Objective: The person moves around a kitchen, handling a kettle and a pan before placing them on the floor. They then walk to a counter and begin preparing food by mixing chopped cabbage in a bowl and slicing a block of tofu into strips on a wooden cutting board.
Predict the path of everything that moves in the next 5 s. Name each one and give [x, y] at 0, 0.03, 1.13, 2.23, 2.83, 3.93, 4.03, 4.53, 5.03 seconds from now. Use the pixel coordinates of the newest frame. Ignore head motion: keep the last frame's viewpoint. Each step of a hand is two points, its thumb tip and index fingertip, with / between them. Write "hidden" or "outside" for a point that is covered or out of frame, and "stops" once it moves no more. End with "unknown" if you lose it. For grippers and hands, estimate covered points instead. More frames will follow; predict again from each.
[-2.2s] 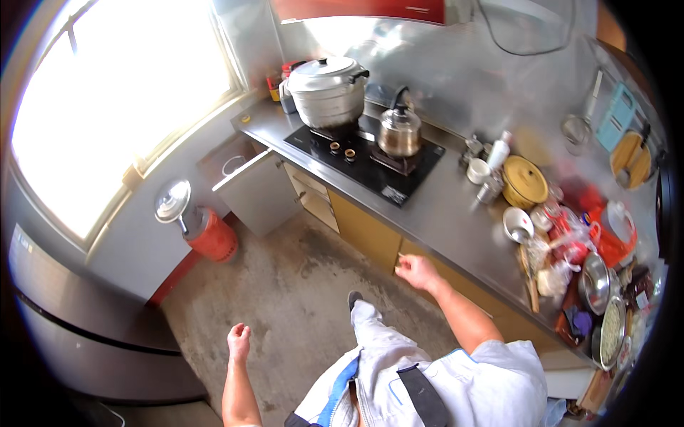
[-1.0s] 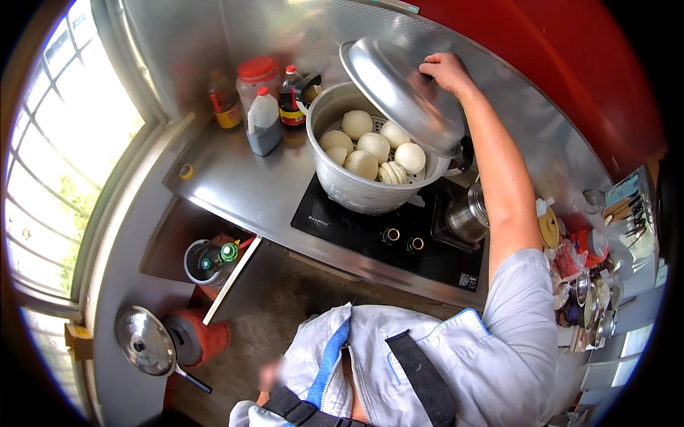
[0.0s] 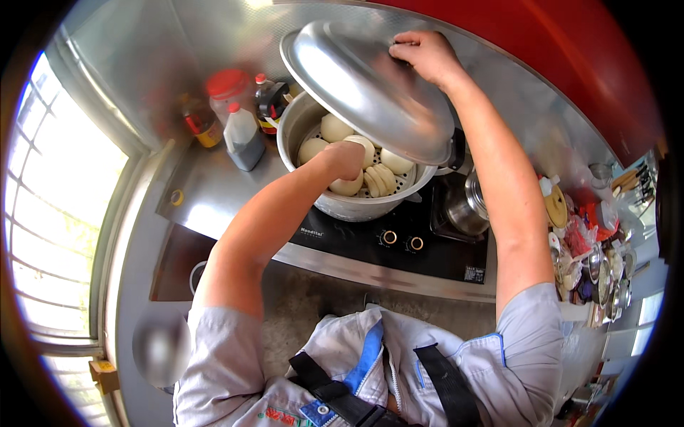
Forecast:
large aluminium steamer lid: [369, 91] [364, 92] [362, 123] stops
steel kettle with black handle: [468, 203] [468, 203] [477, 202] [539, 355] [536, 361] [525, 281] [528, 278] [538, 276] [545, 283]
left hand: [350, 177]/[349, 166] [351, 176]/[351, 165] [306, 341]/[302, 332] [472, 319]/[465, 315] [454, 297]/[439, 299] [346, 389]/[341, 391] [334, 386]/[329, 389] [306, 370]/[302, 371] [337, 367]/[333, 367]
right hand: [394, 52]/[396, 44] [389, 52]/[391, 45] [499, 174]/[506, 174] [570, 353]/[566, 353] [565, 365]/[562, 364] [557, 261]/[557, 268] [557, 257]/[557, 265] [566, 261]/[567, 265] [566, 277]/[569, 271]

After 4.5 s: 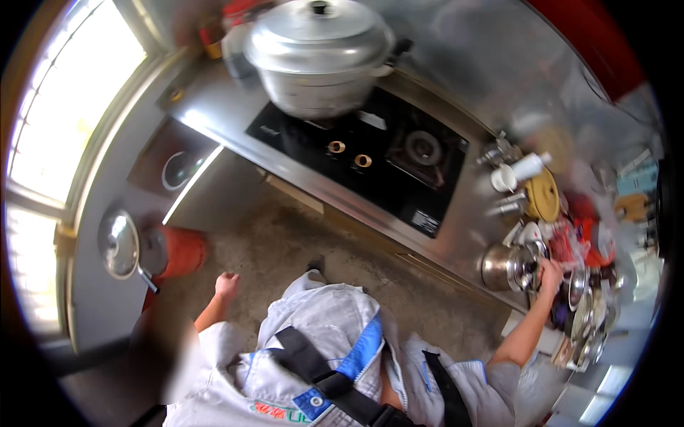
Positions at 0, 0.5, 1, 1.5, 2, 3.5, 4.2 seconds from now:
steel kettle with black handle: [509, 267] [517, 278] [525, 282] stops
left hand: [238, 276]/[236, 277] [270, 287]/[267, 287] [305, 272]/[305, 274] [311, 247]/[309, 248] [333, 291]/[330, 291] [395, 286]/[392, 285] [387, 298]/[384, 300]
right hand: [545, 262]/[546, 267] [540, 279]/[547, 274] [468, 347]/[475, 347] [470, 338]/[471, 339] [534, 309]/[537, 313] [541, 312]/[552, 316] [530, 315]/[537, 314]

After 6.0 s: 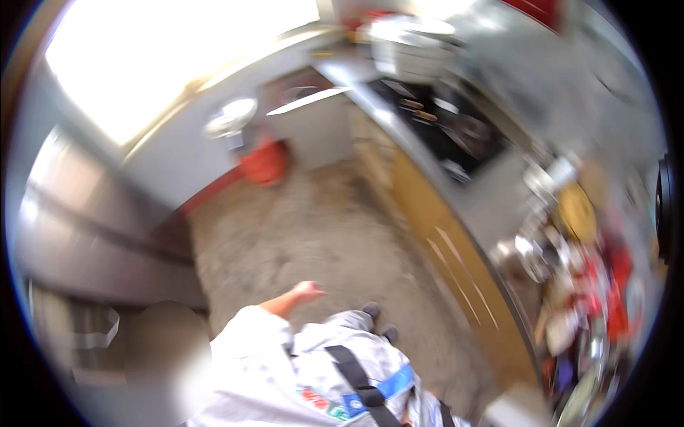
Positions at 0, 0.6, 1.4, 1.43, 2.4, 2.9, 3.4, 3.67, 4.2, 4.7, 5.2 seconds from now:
dark frying pan: [232, 124] [232, 124] [225, 148] [224, 149] [266, 175] [336, 276] [421, 157] [435, 114] [443, 107] [452, 109] [452, 109]
shiny steel pan lid with black knob: [231, 116] [231, 116] [231, 116] [231, 116] [210, 112] [252, 202] [277, 194] [247, 198] [211, 166] [216, 144] [219, 147]
left hand: [323, 296]/[316, 294] [241, 353]/[243, 360] [206, 285]/[206, 290] [202, 274]/[203, 278] [190, 109]/[195, 106] [244, 189]/[245, 189] [267, 187]/[268, 185] [244, 195]/[241, 193] [208, 165]/[204, 166] [216, 147]/[214, 147] [218, 151]/[214, 150]
right hand: [427, 376]/[423, 376] [367, 245]/[370, 243] [215, 169]/[224, 168] [217, 169]/[223, 168] [223, 225]/[226, 229] [271, 306]/[270, 311] [371, 218]/[373, 222] [411, 159]/[414, 162] [436, 138]/[435, 144] [440, 204]/[440, 228] [378, 206]/[382, 218]

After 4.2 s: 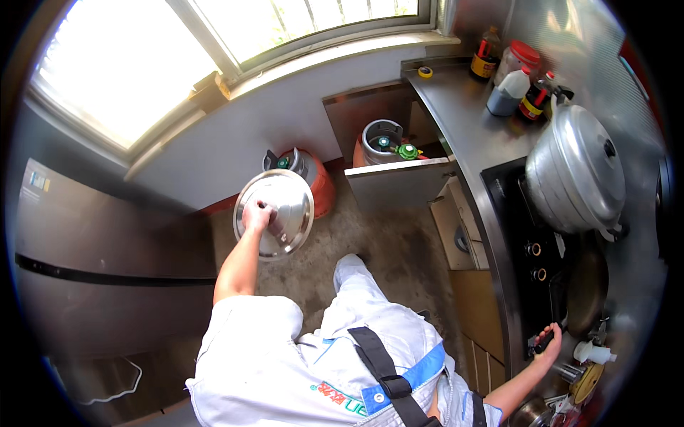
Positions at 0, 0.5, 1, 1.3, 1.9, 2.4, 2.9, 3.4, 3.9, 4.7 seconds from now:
shiny steel pan lid with black knob: [274, 213] [283, 169] [285, 170] [287, 166] [279, 157] stops
left hand: [269, 208]/[262, 205] [281, 159]/[277, 156] [283, 159]/[276, 154] [294, 157]/[288, 143] [486, 301]/[502, 296] [474, 382]/[481, 383] [468, 425]/[473, 425] outside outside outside
right hand: [558, 323]/[554, 327] [519, 390]/[505, 394] [476, 379]/[471, 383] [445, 394]/[442, 396] [320, 397]/[318, 397] [330, 400]/[328, 400] [332, 409]/[331, 410] outside outside outside

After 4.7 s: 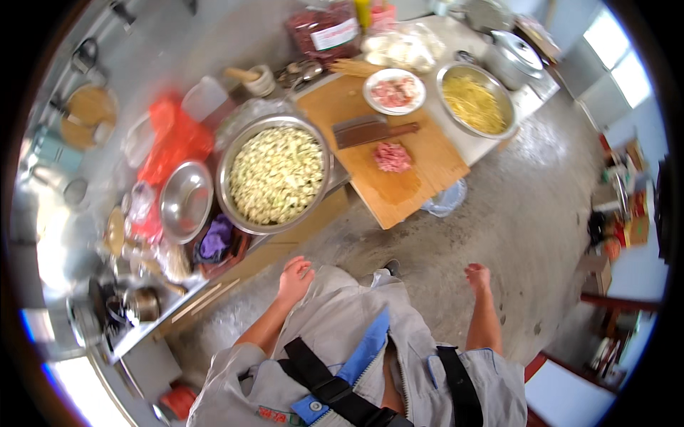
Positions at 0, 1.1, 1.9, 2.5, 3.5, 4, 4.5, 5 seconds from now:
left hand: [313, 272]/[309, 264] [309, 294]/[305, 292] [380, 388]/[380, 388] outside outside outside outside outside
right hand: [467, 270]/[469, 267] [400, 229]/[402, 226] [372, 271]/[371, 267] [317, 345]/[317, 340] outside outside outside outside

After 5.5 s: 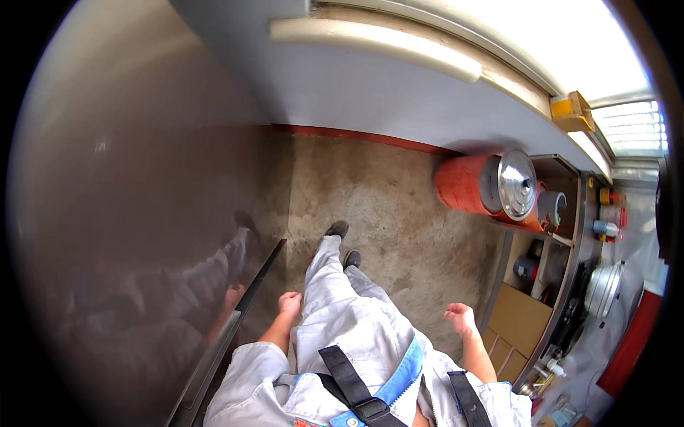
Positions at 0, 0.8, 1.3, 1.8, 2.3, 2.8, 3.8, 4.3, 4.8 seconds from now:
left hand: [300, 295]/[300, 295] [338, 247]/[334, 243] [452, 283]/[450, 277] [473, 245]/[468, 239] [464, 241]/[457, 238] [434, 210]/[426, 208] [417, 180]/[412, 181] [444, 208]/[440, 207] [504, 251]/[501, 248]
right hand: [446, 314]/[449, 309] [376, 372]/[379, 370] [355, 384]/[356, 385] [435, 359]/[436, 357] [491, 325]/[493, 323] [517, 276]/[519, 272] [510, 250]/[509, 247] [489, 315]/[490, 315] [423, 369]/[420, 369]

